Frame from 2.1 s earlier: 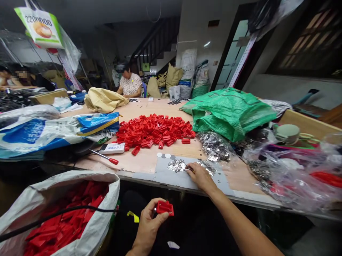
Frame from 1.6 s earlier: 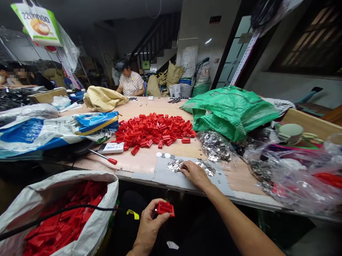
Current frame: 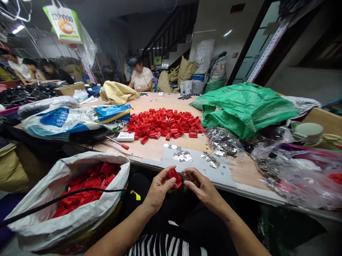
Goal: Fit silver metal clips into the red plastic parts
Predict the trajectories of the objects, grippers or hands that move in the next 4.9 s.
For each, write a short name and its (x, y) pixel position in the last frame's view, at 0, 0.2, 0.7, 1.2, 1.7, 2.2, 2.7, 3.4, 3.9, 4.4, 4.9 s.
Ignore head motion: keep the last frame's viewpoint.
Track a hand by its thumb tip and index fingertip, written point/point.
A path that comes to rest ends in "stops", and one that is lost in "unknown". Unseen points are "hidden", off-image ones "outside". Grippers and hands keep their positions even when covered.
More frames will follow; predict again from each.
red plastic housing: (175, 178) (175, 175) (174, 173) (175, 175) (173, 170) (173, 165) (173, 165) (170, 168) (171, 174) (176, 179) (172, 178)
left hand: (176, 178)/(175, 166) (176, 176)/(175, 165) (175, 173)/(176, 164) (176, 172)/(177, 165) (178, 175)/(175, 164) (176, 170)/(178, 159) (177, 170)/(179, 160) (176, 173)/(174, 164) (168, 169)/(170, 169) (172, 171)/(173, 172) (168, 172)/(169, 174)
right hand: (184, 180)/(182, 174) (186, 177)/(183, 173) (181, 178)/(179, 182) (182, 180)/(180, 182) (188, 171)/(182, 168) (183, 170)/(179, 170) (183, 170)/(179, 171) (186, 172)/(183, 171) (180, 179)/(173, 168) (184, 173)/(178, 175) (175, 180)/(176, 173)

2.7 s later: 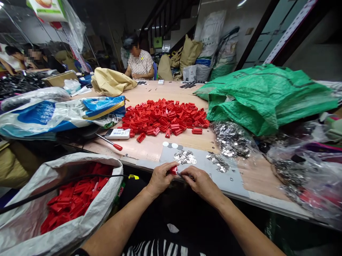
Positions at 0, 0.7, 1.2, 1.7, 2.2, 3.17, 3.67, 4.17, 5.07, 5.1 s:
red plastic housing: (173, 170) (169, 177) (169, 189) (175, 195) (170, 190) hidden hidden hidden hidden hidden
red plastic housing: (141, 138) (141, 138) (141, 138) (141, 138) (141, 138) (141, 138) (141, 135) (148, 155) (166, 209) (166, 209)
small yellow-handled screwdriver: (185, 176) (188, 181) (184, 192) (186, 188) (181, 185) (115, 157) (136, 158) (154, 160) (183, 212) (186, 210)
left hand: (177, 175)/(180, 164) (175, 182)/(174, 172) (165, 182)/(168, 181) (170, 186)/(172, 185) (166, 183)/(167, 185) (145, 184)/(153, 183) unknown
right hand: (184, 175)/(179, 176) (188, 181)/(184, 179) (180, 197)/(172, 179) (186, 190)/(178, 189) (174, 193)/(176, 184) (111, 160)/(109, 156) (137, 148)/(136, 139) (149, 160)/(147, 158) (176, 211)/(171, 205) (179, 209)/(174, 203)

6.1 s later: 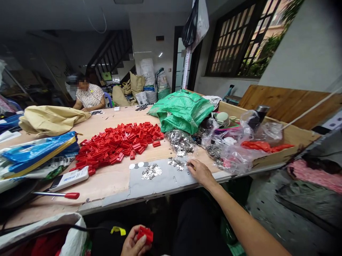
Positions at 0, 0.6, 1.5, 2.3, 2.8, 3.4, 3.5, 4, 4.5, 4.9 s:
red plastic housing: (145, 235) (148, 235) (151, 209) (153, 215) (157, 220) (141, 207) (140, 209) (140, 209) (141, 211) (142, 213)
small yellow-handled screwdriver: (190, 165) (184, 168) (165, 201) (166, 200) (167, 210) (161, 183) (159, 177) (153, 171) (161, 168) (164, 169)
silver metal clip: hidden (180, 169) (158, 201) hidden hidden hidden hidden hidden hidden hidden
left hand: (147, 233)/(144, 229) (149, 237)/(146, 231) (156, 212)/(154, 197) (157, 219)/(156, 203) (163, 224)/(162, 210) (144, 210)/(141, 201) (144, 210)/(140, 202) (143, 211)/(139, 204) (143, 212)/(140, 205) (144, 214)/(141, 207)
right hand: (190, 166)/(187, 166) (184, 169)/(182, 169) (163, 201)/(159, 204) (157, 208)/(160, 204) (163, 218)/(162, 213) (154, 188)/(156, 187) (155, 180)/(154, 180) (152, 175)/(151, 176) (160, 169)/(158, 170) (165, 172)/(162, 173)

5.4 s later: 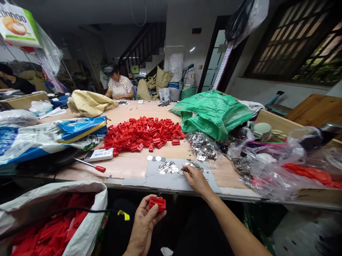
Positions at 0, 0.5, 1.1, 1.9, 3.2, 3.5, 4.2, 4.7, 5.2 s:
red plastic housing: (158, 204) (160, 196) (165, 194) (161, 187) (160, 179) (160, 179) (162, 195) (161, 200) (163, 204)
small yellow-handled screwdriver: (186, 170) (184, 183) (181, 190) (180, 188) (169, 184) (168, 183) (172, 193) (172, 199) (142, 203)
silver metal clip: (182, 170) (180, 185) (173, 193) hidden hidden hidden hidden hidden hidden
left hand: (158, 202)/(156, 196) (159, 196)/(157, 183) (166, 195)/(163, 179) (165, 191)/(161, 177) (164, 183)/(165, 171) (164, 184)/(164, 174) (158, 188)/(157, 192) (156, 191)/(162, 193) (158, 194)/(162, 198)
right hand: (186, 172)/(183, 171) (181, 185)/(180, 187) (173, 192)/(174, 195) (178, 190)/(171, 185) (169, 183)/(165, 184) (168, 183)/(164, 183) (170, 197)/(161, 183) (171, 203)/(161, 193) (171, 203)/(165, 202)

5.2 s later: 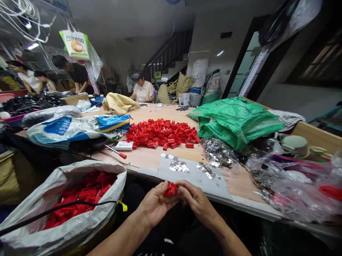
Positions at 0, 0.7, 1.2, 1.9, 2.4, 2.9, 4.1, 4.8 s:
small yellow-handled screwdriver: (154, 183) (119, 178) (187, 177) hidden hidden hidden hidden hidden
left hand: (168, 181)/(170, 185) (148, 202)/(149, 201) (142, 205)/(149, 198) (139, 208)/(149, 200) stops
right hand: (177, 188)/(173, 189) (117, 187)/(113, 168) (184, 176)/(181, 172) (207, 163)/(202, 160) (203, 165)/(201, 167) (205, 166)/(202, 166) (202, 171)/(197, 168) (206, 169)/(203, 168)

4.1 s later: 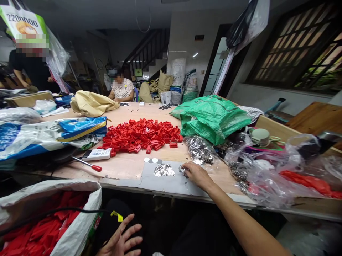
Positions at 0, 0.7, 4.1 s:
red plastic housing: (173, 145) (173, 145) (159, 217)
left hand: (119, 231)/(131, 216) (119, 232)/(131, 216) (171, 229)/(164, 223)
right hand: (187, 171)/(182, 168) (190, 168)/(187, 167) (183, 238)/(176, 245)

